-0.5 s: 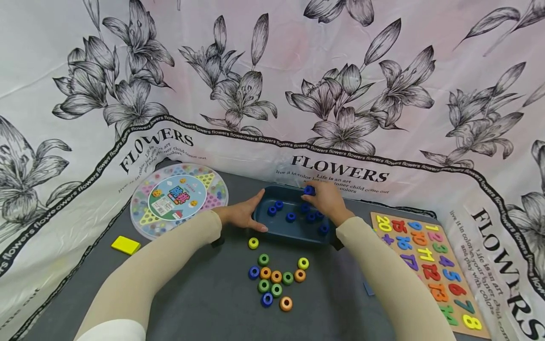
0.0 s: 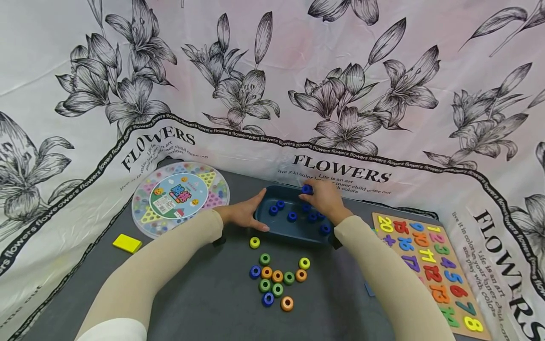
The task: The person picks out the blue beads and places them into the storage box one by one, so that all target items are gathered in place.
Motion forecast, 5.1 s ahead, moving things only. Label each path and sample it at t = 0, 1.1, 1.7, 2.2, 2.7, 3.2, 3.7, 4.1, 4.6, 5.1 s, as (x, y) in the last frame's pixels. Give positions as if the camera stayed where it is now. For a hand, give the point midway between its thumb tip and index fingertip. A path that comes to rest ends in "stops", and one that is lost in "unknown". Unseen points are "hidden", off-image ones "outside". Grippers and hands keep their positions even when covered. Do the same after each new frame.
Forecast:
blue bead: (307, 189) (290, 206) stops
blue bead: (255, 272) (255, 272) (251, 273) (248, 262) (279, 216) (314, 192) (315, 191) (314, 191) (311, 194) (309, 196)
right hand: (304, 190) (277, 259) (255, 275) (249, 263) (278, 219) (311, 193) (313, 192) (311, 192) (307, 194) (306, 196)

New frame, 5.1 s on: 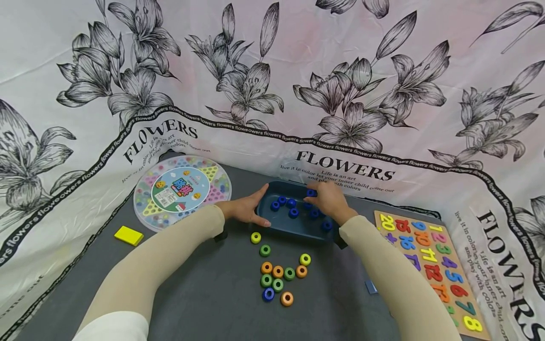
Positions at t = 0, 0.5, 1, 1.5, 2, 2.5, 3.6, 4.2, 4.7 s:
blue bead: (312, 193) (307, 203) (301, 213) stops
blue bead: (268, 295) (268, 295) (268, 295) (268, 295) (264, 298) (272, 239) (319, 185) (313, 187) hidden
right hand: (309, 193) (307, 192) (282, 239) (275, 299) (268, 298) (272, 241) (316, 187) (311, 188) unknown

